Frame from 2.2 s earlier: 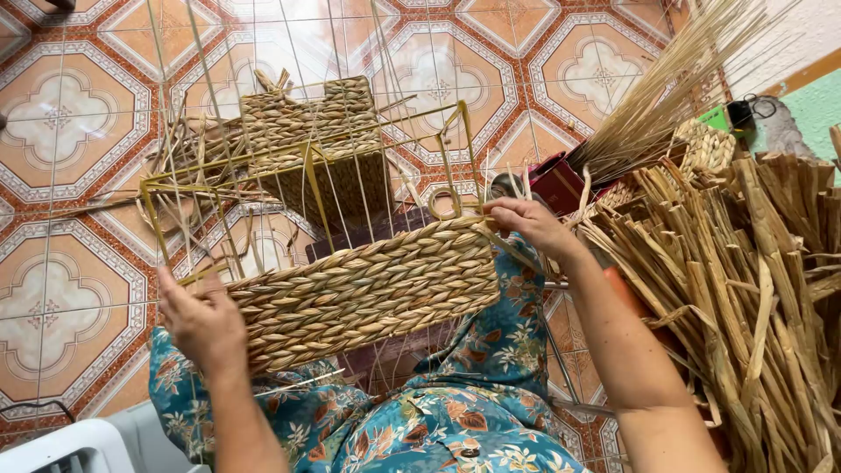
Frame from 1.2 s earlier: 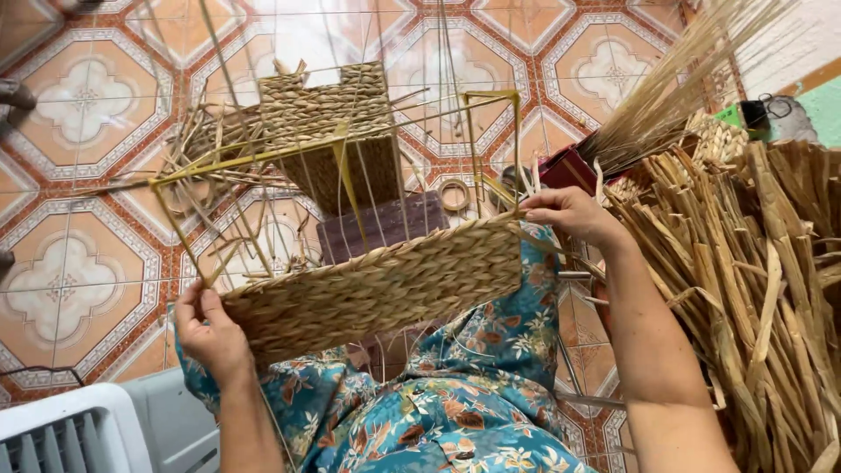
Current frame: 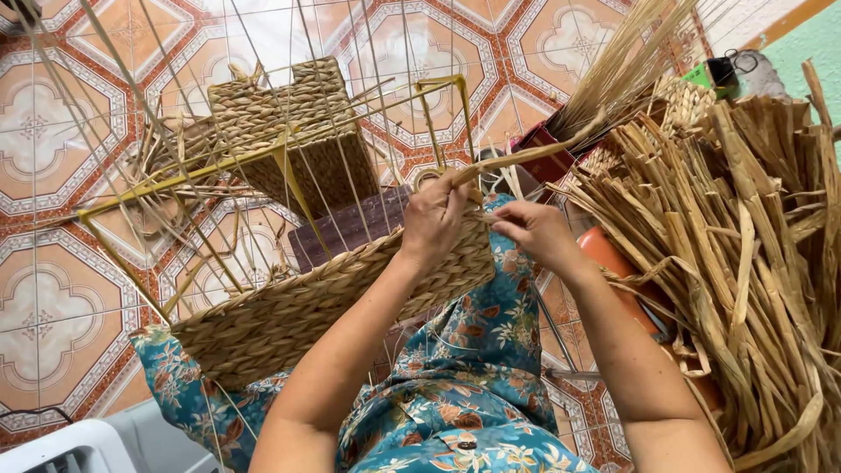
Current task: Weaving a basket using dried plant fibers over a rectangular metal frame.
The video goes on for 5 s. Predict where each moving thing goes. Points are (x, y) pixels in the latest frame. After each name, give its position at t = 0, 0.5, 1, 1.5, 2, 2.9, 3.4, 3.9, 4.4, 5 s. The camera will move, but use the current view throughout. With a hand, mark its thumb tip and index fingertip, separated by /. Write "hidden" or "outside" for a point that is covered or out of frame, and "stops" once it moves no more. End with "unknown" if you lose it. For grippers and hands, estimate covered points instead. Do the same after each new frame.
partly woven basket on a metal frame: (309, 263) (311, 267) (309, 260) (306, 268) (316, 248) (313, 255) (312, 256) (312, 252) (323, 243) (323, 243)
bundle of thin pale sticks: (615, 72) (615, 72) (615, 72) (615, 72) (615, 72) (601, 54) (595, 61) (594, 60) (584, 56) (584, 56)
single thin pale stick: hidden hidden hidden hidden hidden hidden hidden (579, 73) (671, 234) (490, 278)
left hand: (467, 182)/(471, 177) (474, 194)/(476, 186) (472, 204)/(471, 195) (468, 208)/(463, 198) (470, 198)/(465, 189) (474, 200)/(468, 194) (473, 200)/(469, 196) (475, 198)/(471, 194) (517, 209)/(533, 201) (442, 231)/(459, 215)
right hand: (494, 228)/(493, 217) (481, 202)/(478, 197) (507, 217)/(493, 211) (512, 183)/(501, 185) (535, 169)/(539, 158) (546, 144)/(543, 137) (552, 133)/(552, 118) (566, 107)/(566, 109) (810, 274)/(798, 270) (522, 185)/(515, 171)

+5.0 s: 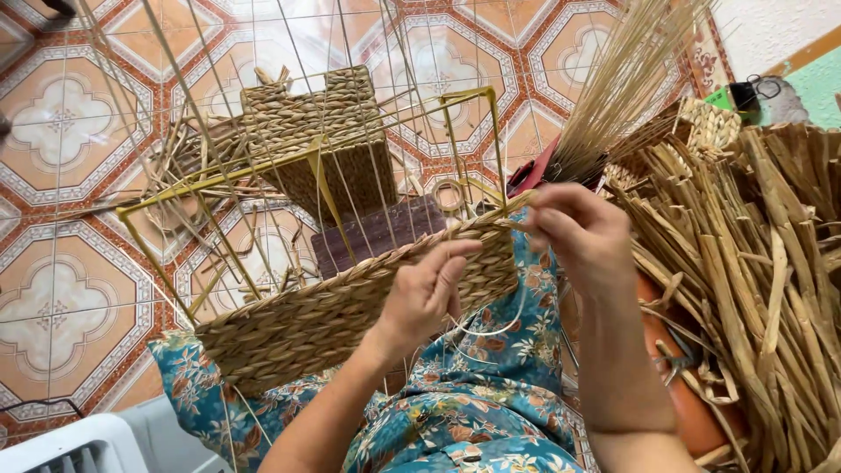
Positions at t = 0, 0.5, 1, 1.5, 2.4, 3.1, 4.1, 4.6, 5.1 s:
partly woven basket on a metal frame: (339, 269) (339, 269) (339, 269) (339, 269) (358, 261) (366, 266) (368, 260) (371, 260) (376, 264)
single thin pale stick: (506, 309) (476, 289) (452, 281) (400, 241) (453, 239) (459, 238) (457, 229) (450, 248) (453, 256)
left hand: (459, 258)/(476, 241) (456, 282)/(468, 264) (425, 211)/(437, 215) (343, 199)/(369, 207) (206, 302)/(204, 299) (293, 318)/(271, 303) (353, 322)/(351, 312) (366, 328)/(367, 309) (396, 396)/(391, 374)
right hand: (543, 216)/(536, 200) (465, 196)/(452, 188) (459, 204)/(448, 186) (460, 275)/(456, 265) (521, 246)/(516, 242) (532, 241)/(527, 236) (530, 233)/(525, 228) (511, 232)/(505, 231) (517, 230)/(511, 228)

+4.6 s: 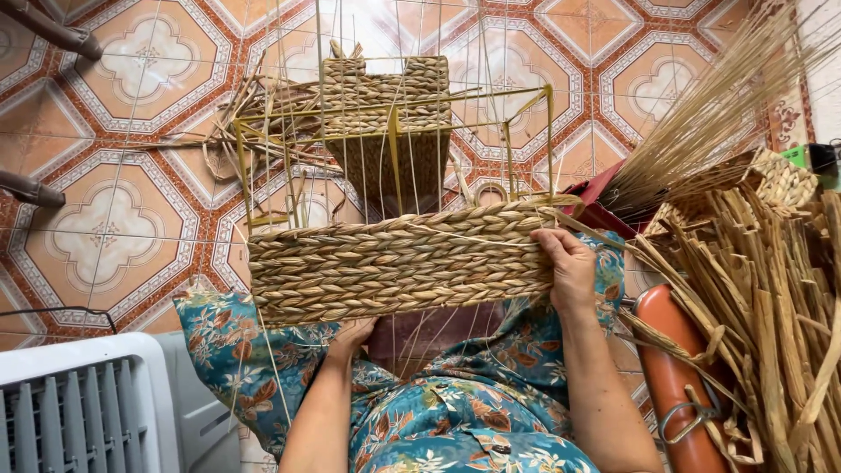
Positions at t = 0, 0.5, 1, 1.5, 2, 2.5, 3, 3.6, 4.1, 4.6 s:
partly woven basket on a metal frame: (399, 239) (406, 239) (399, 249) (403, 245) (397, 249) (411, 255) (402, 250) (388, 220) (413, 206) (394, 219)
small finished woven basket: (386, 125) (386, 125) (386, 125) (387, 121) (380, 131) (380, 158) (373, 156) (370, 138) stops
single thin pale stick: (480, 239) (480, 248) (470, 269) (459, 287) (459, 294) (484, 308) (471, 299) (566, 261) (661, 203) (561, 172)
left hand: (378, 309)/(383, 290) (401, 369)/(399, 349) (321, 34)/(324, 40) (379, 77)/(377, 73) (368, 94)/(368, 95) (385, 119)/(382, 122) (378, 114)/(378, 116) (246, 177)/(242, 161) (494, 191)/(504, 182) (552, 173)/(564, 163)
right hand: (542, 234)/(536, 232) (548, 234)/(542, 231) (541, 251)/(535, 250) (531, 261)/(524, 261) (533, 269)/(526, 269) (548, 276)/(541, 278) (543, 264)/(535, 267) (665, 246)/(649, 248) (805, 185)/(793, 193) (563, 179)/(563, 179)

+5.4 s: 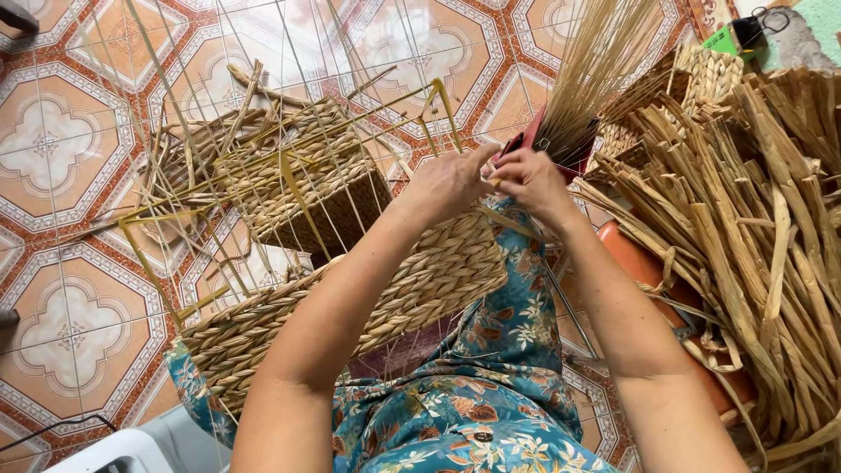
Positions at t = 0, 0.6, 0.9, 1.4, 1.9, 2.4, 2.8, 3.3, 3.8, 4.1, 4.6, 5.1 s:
single thin pale stick: (489, 171) (490, 192) hidden hidden hidden (487, 162) (489, 136) (487, 135) (491, 126) (492, 126) (494, 110) (495, 95)
left hand: (491, 195)/(496, 147) (478, 173)/(479, 175) (477, 179)/(476, 169) (462, 189)/(463, 187) (458, 191)/(467, 191) (463, 195)/(467, 192) (461, 199)/(468, 196) (457, 192)/(460, 188) (457, 189)/(462, 177) (469, 181)/(463, 181) (462, 190)/(449, 180) (444, 207)/(437, 207)
right hand: (495, 188)/(492, 183) (501, 206)/(498, 198) (483, 199)/(480, 194) (488, 195)/(485, 172) (488, 202)/(481, 179) (487, 201)/(487, 173) (487, 202)/(491, 181) (480, 200)/(482, 182) (483, 197)/(488, 176) (494, 178)/(490, 171) (502, 167)/(505, 159) (462, 173)/(443, 160)

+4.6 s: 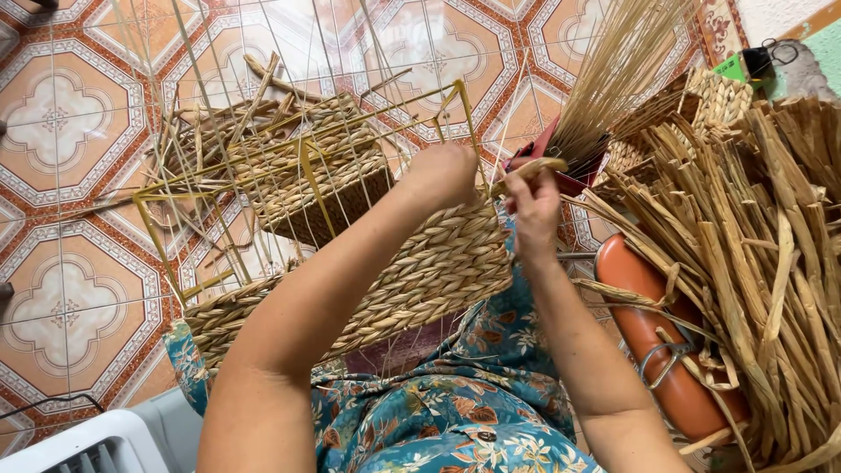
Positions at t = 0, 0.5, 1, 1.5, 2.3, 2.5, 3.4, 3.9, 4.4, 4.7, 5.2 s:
partly woven basket on a metal frame: (335, 261) (336, 259) (331, 264) (333, 261) (334, 267) (333, 267) (336, 267) (335, 263) (336, 263) (342, 270) (360, 284)
left hand: (471, 194)/(460, 183) (454, 209)/(447, 208) (444, 197)/(451, 201) (406, 135)/(421, 119) (462, 258)/(423, 184) (447, 232)/(433, 210) (443, 201)/(434, 183) (362, 271)/(356, 249) (199, 310)/(200, 305) (204, 329)/(208, 317) (225, 348)/(226, 334)
right hand: (513, 174)/(515, 166) (475, 176)/(456, 163) (466, 189)/(469, 186) (466, 187)/(462, 192) (471, 172)/(462, 154) (488, 162)/(477, 157) (456, 198)/(447, 195) (500, 172)/(496, 159) (503, 206)/(498, 197) (506, 207)/(499, 199) (515, 227)/(506, 219)

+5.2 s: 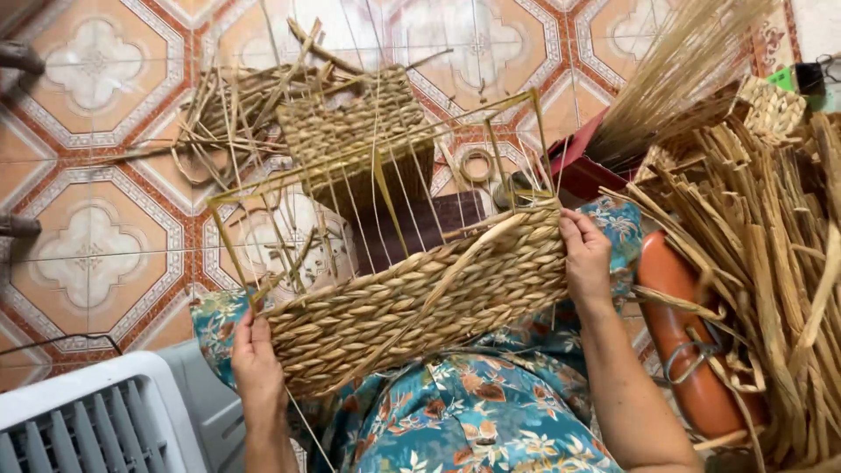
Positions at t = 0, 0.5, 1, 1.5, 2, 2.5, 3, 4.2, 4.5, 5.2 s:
partly woven basket on a metal frame: (405, 269) (385, 249) (383, 255) (398, 255) (398, 255) (398, 255) (398, 255) (398, 255) (398, 255) (384, 258)
slender dried fiber strand: hidden hidden (700, 221) (710, 219) (629, 323) (428, 322) (512, 293) (284, 324) (219, 347) (354, 284)
long dried fiber strand: hidden hidden hidden hidden hidden (696, 197) (734, 246) (245, 315) (147, 387) (654, 180)
left hand: (258, 323)/(257, 309) (244, 317)/(242, 302) (241, 324)/(223, 309) (223, 315)/(202, 300) (480, 266)/(496, 245) (278, 263)/(295, 258) (411, 240)/(421, 226) outside (200, 332)/(216, 311) (501, 197)/(496, 191)
right hand: (563, 221)/(553, 212) (555, 206)/(545, 197) (688, 207)/(699, 197) (700, 203)/(705, 198) (490, 282)/(490, 270) (674, 197)/(685, 189) (669, 146)/(664, 145) (500, 299)/(486, 287) (538, 185)/(528, 177) (529, 204)/(533, 202)

